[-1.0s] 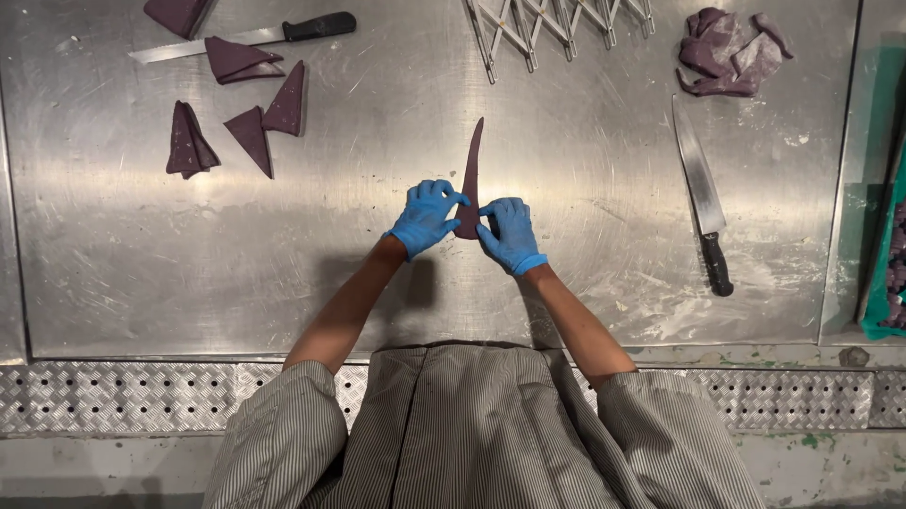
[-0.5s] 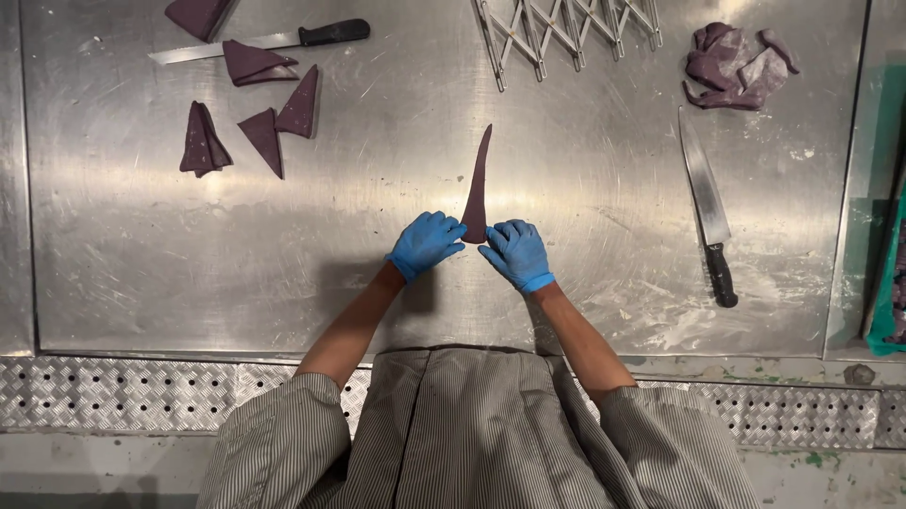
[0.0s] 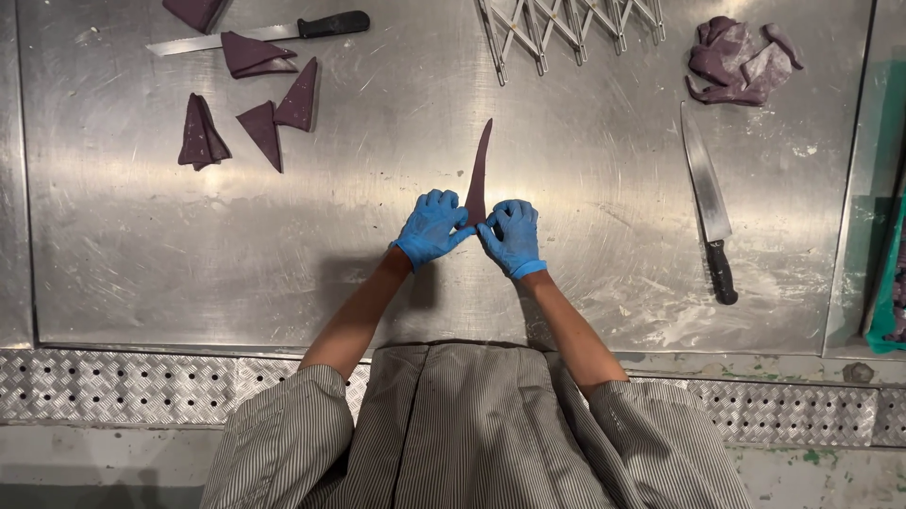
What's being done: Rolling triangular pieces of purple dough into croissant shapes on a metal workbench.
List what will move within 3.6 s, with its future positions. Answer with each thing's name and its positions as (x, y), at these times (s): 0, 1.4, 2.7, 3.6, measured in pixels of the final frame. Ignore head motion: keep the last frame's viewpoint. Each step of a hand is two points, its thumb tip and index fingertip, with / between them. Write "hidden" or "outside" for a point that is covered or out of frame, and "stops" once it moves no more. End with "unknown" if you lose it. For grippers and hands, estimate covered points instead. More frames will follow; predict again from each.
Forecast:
purple dough triangle: (476, 201) (477, 200) (490, 181) (554, 234)
left hand: (473, 233)/(455, 227) (471, 226)/(473, 198) (470, 177)/(487, 171) (553, 241)/(562, 214)
right hand: (477, 232)/(491, 227) (477, 224)/(480, 208) (497, 193)/(511, 140) (576, 242)/(583, 186)

